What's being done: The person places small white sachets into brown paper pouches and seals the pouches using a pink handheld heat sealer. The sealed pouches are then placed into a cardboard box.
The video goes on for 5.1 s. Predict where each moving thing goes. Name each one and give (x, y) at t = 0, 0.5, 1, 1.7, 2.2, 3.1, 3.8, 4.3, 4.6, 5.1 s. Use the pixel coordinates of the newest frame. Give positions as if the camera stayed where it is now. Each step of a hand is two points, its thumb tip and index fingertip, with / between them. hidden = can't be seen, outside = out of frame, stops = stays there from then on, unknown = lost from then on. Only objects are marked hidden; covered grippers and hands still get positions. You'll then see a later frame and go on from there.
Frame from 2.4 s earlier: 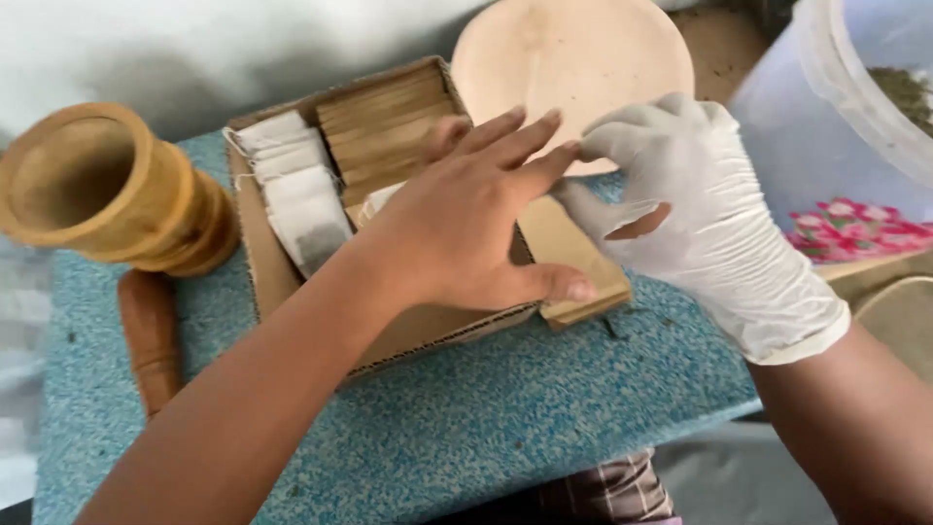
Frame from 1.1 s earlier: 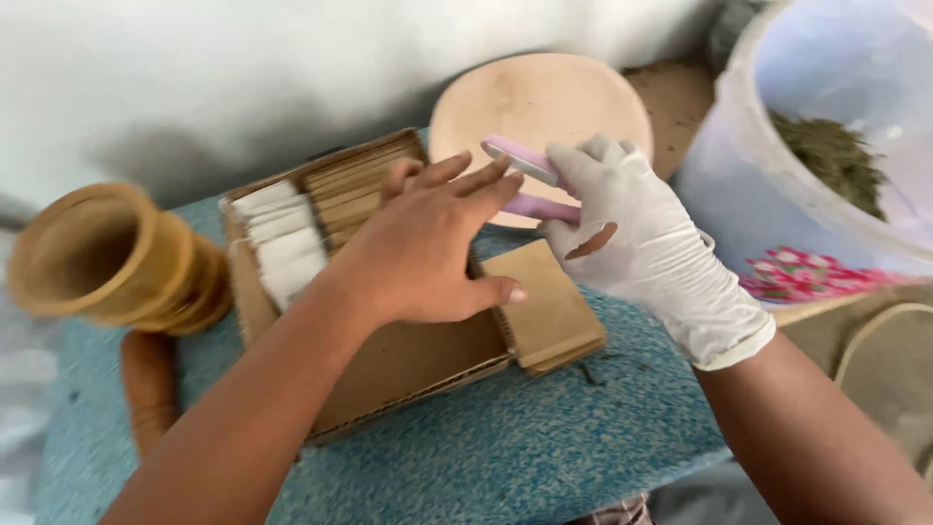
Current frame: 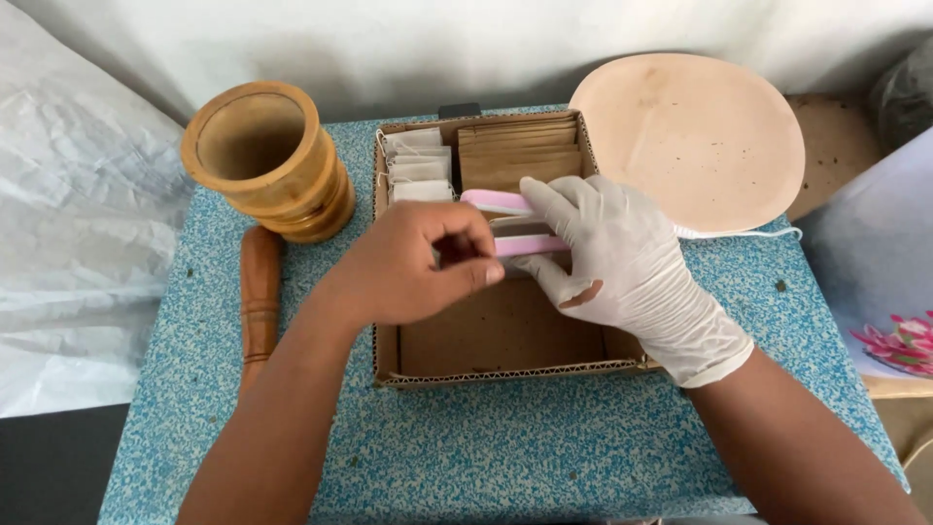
pink handheld heat sealer: (531, 229) (529, 240) (539, 205) (537, 208) (539, 196) (519, 173) stops
white sachet: (528, 241) (528, 241) (521, 254) (511, 254) (483, 243) (445, 207) (446, 207) (450, 207) (461, 204) (475, 211)
left hand: (497, 270)/(489, 267) (503, 277)/(476, 211) (505, 265)/(479, 164) (482, 229)/(471, 170) (473, 209)/(444, 170) (433, 167)/(391, 165) (441, 177)/(399, 168) (451, 186)/(413, 159) (460, 198)/(431, 159) (481, 211)/(446, 175)
right hand: (537, 258)/(529, 185) (542, 266)/(529, 196) (533, 224)/(531, 166) (535, 225)/(536, 169) (536, 216)/(548, 190) (518, 188)/(525, 157) (517, 191)/(524, 159) (521, 184)/(527, 159) (520, 191)/(527, 139) (520, 189)/(525, 157)

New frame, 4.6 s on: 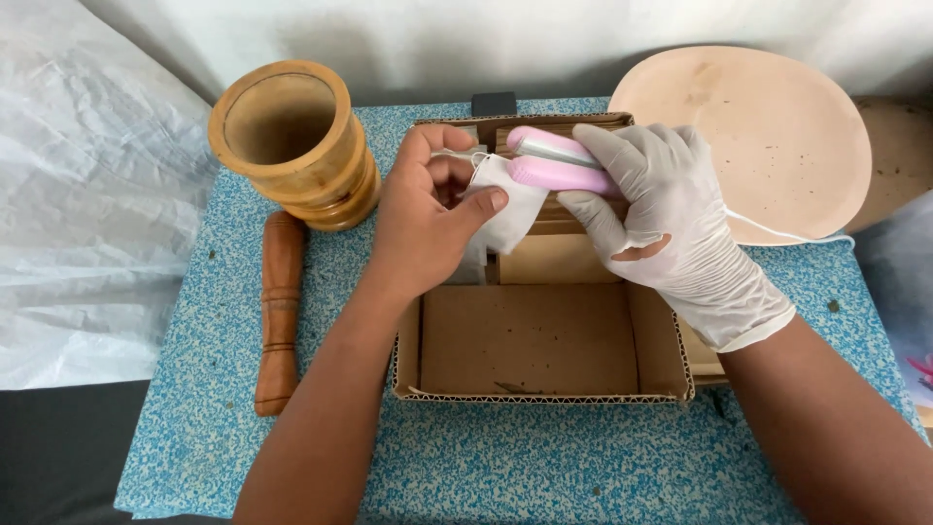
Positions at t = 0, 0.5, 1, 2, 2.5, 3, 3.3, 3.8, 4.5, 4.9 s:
pink handheld heat sealer: (569, 168) (564, 173) (563, 179) (553, 191) (550, 192) (548, 192) (543, 180) (545, 175) (524, 154) (531, 154)
white sachet: (507, 206) (522, 214) (509, 209) (523, 230) (525, 237) (526, 236) (520, 230) (512, 225) (495, 207) (501, 204)
left hand: (500, 194)/(470, 150) (521, 210)/(486, 169) (521, 214)/(492, 163) (520, 224)/(498, 150) (523, 229)/(500, 156) (524, 229)/(505, 162) (527, 201)/(507, 159) (509, 188)/(493, 159) (486, 164)/(473, 136) (495, 168)/(483, 133)
right hand: (566, 190)/(578, 134) (566, 189)/(574, 154) (559, 201)/(570, 137) (559, 197)/(562, 160) (562, 197)/(552, 157) (557, 195)/(554, 159) (548, 194)/(552, 147) (535, 197)/(577, 150) (531, 172)/(541, 125) (523, 173)/(556, 135)

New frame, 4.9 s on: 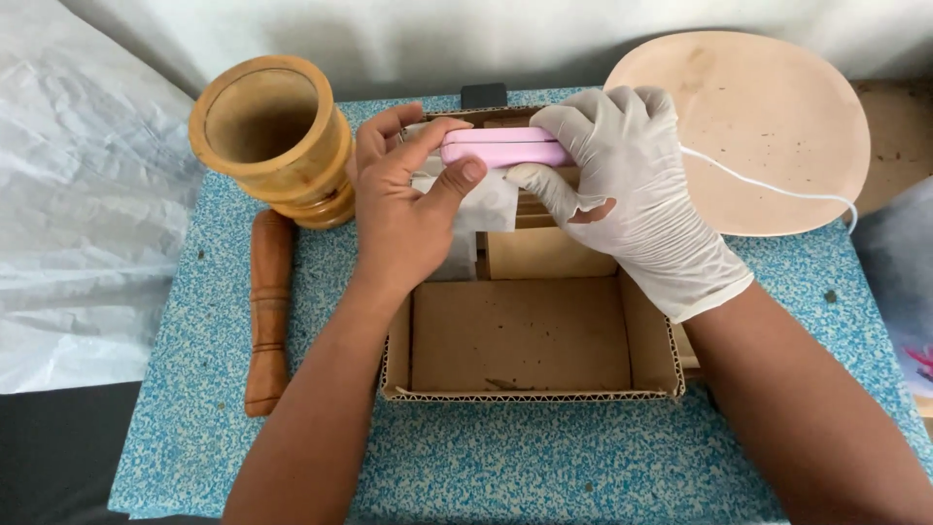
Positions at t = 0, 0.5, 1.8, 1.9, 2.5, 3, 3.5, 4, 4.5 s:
pink handheld heat sealer: (518, 147) (513, 150) (523, 165) (521, 163) (524, 166) (526, 166) (525, 169) (525, 172) (532, 178)
white sachet: (488, 200) (485, 206) (498, 211) (497, 211) (498, 213) (499, 213) (498, 214) (498, 216) (505, 224)
left hand: (481, 163)/(467, 126) (476, 160)/(461, 130) (489, 177)/(478, 152) (490, 175)/(478, 151) (492, 178)/(475, 147) (489, 177)/(475, 150) (486, 180)/(472, 152) (485, 180)/(476, 155) (495, 191)/(485, 175)
right hand: (510, 167)/(543, 128) (507, 175)/(528, 89) (541, 182)/(570, 164) (528, 179)/(569, 160) (531, 185)/(583, 175) (531, 183)/(582, 180) (526, 186)/(577, 177) (529, 186)/(577, 180) (537, 192)/(588, 193)

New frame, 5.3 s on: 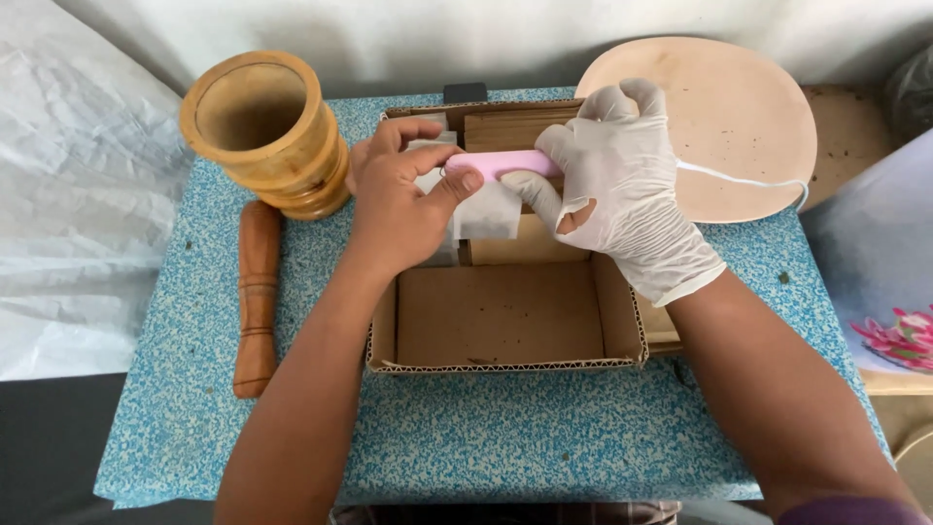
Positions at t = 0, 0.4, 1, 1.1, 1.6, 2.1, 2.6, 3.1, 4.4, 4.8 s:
pink handheld heat sealer: (515, 163) (518, 166) (517, 163) (517, 157) (522, 151) (518, 159) (518, 164) (536, 175) (546, 187) (540, 188)
white sachet: (488, 210) (488, 211) (488, 210) (489, 205) (492, 199) (492, 202) (493, 204) (513, 217) (516, 226) (515, 229)
left hand: (480, 174)/(469, 162) (481, 176)/(472, 162) (484, 171)/(477, 160) (485, 165)/(476, 148) (487, 160)/(480, 143) (490, 165)/(472, 157) (491, 170)/(471, 162) (505, 193)/(490, 187) (511, 199)/(500, 187) (501, 204)/(487, 192)
right hand: (515, 180)/(563, 179) (514, 184)/(562, 182) (523, 176)/(573, 178) (523, 171)/(574, 173) (525, 166)/(574, 166) (523, 170)/(564, 170) (525, 172)/(566, 178) (537, 190)/(576, 181) (560, 202)/(580, 195) (575, 196)/(571, 191)

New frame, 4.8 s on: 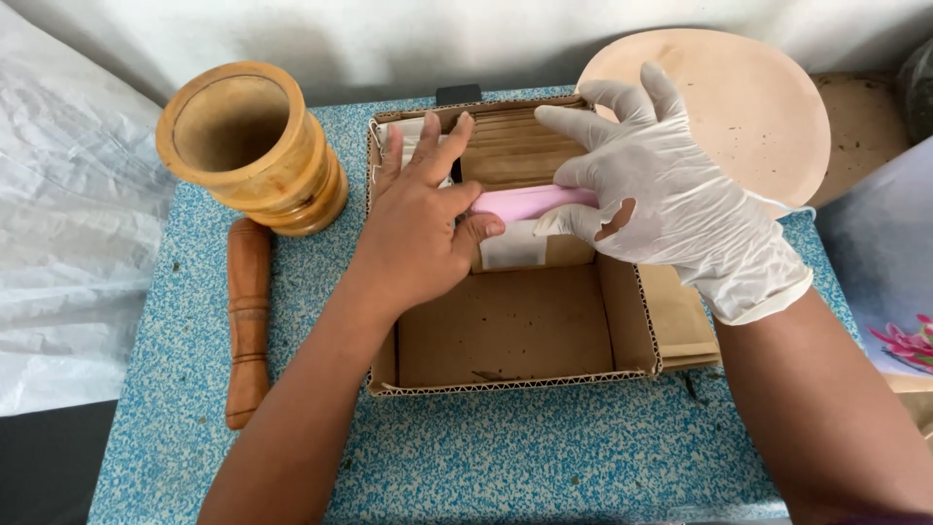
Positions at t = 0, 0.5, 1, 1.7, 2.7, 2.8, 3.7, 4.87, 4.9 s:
pink handheld heat sealer: (539, 201) (536, 199) (539, 199) (551, 192) (835, 279) (817, 286) (841, 257) (799, 324) (799, 324)
brown paper pouch: (675, 308) (675, 308) (675, 308) (675, 308) (675, 308) (675, 308) (675, 308) (463, 249) (462, 248)
left hand: (497, 220)/(483, 206) (496, 217)/(486, 200) (499, 219)/(486, 196) (511, 218)/(490, 163) (713, 296)/(718, 256) (691, 301)/(696, 258) (702, 271)/(710, 270) (476, 214)/(482, 133) (474, 213)/(481, 134)
right hand: (576, 209)/(572, 203) (559, 219)/(575, 206) (567, 216)/(568, 202) (543, 237)/(570, 181) (794, 309)/(819, 264) (769, 317)/(815, 291) (722, 312)/(731, 287) (519, 181)/(499, 110) (518, 184)/(493, 118)

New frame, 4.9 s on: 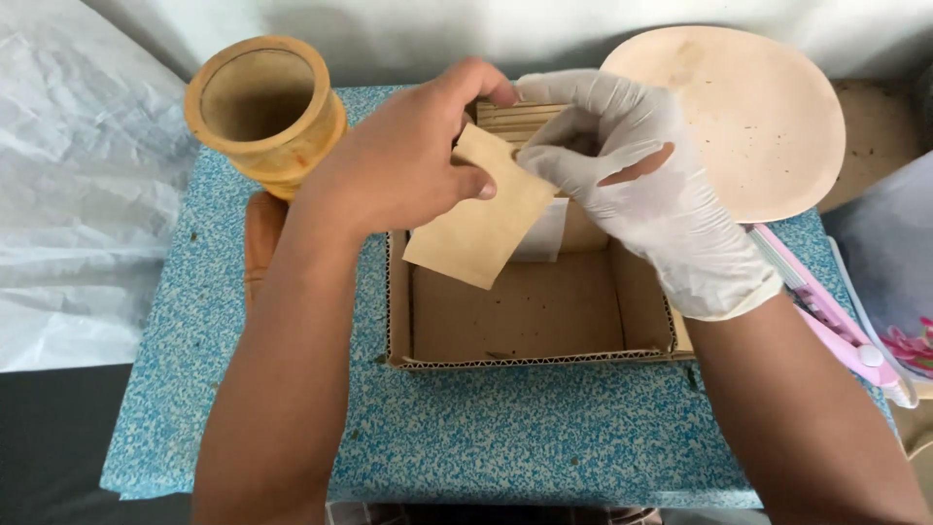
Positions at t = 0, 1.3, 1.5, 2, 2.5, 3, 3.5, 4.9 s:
brown paper pouch: (481, 210) (508, 148) (509, 158) (498, 166) (497, 161) (496, 168) (495, 165) (495, 144)
left hand: (489, 187)/(500, 110) (541, 208)/(488, 81) (533, 218)/(501, 95) (525, 221)/(517, 114) (523, 225)/(517, 113) (521, 228)/(520, 124) (524, 226)/(512, 121) (523, 214)/(482, 98)
right hand: (535, 159)/(513, 93) (536, 155)/(520, 129) (533, 140)/(524, 104) (533, 149)/(520, 109) (531, 150)/(524, 98) (521, 150)/(533, 104) (534, 144)/(529, 99) (529, 137)/(535, 98)

